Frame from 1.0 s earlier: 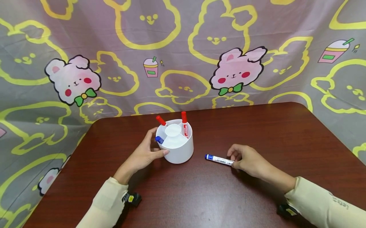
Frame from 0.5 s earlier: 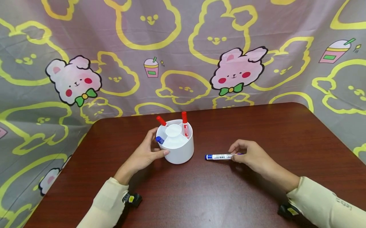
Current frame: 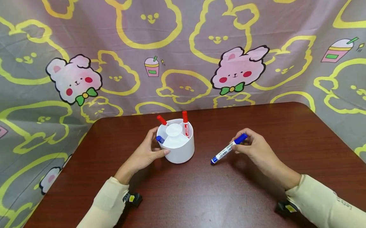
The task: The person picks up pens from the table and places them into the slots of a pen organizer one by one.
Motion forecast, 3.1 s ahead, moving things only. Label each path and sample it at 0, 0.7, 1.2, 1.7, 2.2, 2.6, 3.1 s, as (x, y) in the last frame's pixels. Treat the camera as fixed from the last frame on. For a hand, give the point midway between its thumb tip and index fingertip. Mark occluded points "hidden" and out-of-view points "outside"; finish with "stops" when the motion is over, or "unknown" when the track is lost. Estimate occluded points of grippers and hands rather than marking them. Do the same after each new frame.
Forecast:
white marker with blue cap: (229, 149) (226, 135) (216, 126) (205, 121) (197, 125) (193, 129) (189, 132)
right hand: (232, 144) (229, 128) (222, 116) (214, 110) (204, 114) (198, 118) (192, 125)

